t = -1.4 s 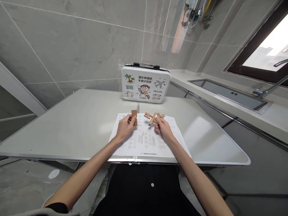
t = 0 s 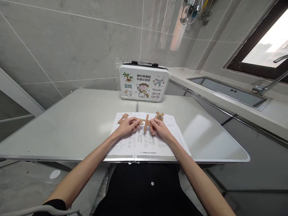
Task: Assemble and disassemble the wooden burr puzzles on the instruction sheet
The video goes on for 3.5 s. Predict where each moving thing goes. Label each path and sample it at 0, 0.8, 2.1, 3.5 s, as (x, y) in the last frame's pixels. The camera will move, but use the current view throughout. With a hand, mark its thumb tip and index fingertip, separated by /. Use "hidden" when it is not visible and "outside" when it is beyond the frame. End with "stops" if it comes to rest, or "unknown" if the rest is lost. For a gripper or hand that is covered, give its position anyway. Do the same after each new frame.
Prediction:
wooden puzzle piece with side notch: (143, 122) (143, 124) (139, 122) (141, 128)
slotted wooden puzzle piece: (146, 123) (149, 125) (151, 125) (147, 130)
left hand: (140, 121)/(141, 124) (141, 122)/(139, 127) (138, 120)/(134, 125) (147, 141)/(146, 122)
right hand: (150, 120)/(150, 125) (150, 126)/(147, 121) (150, 121)/(151, 119) (148, 125)/(147, 124)

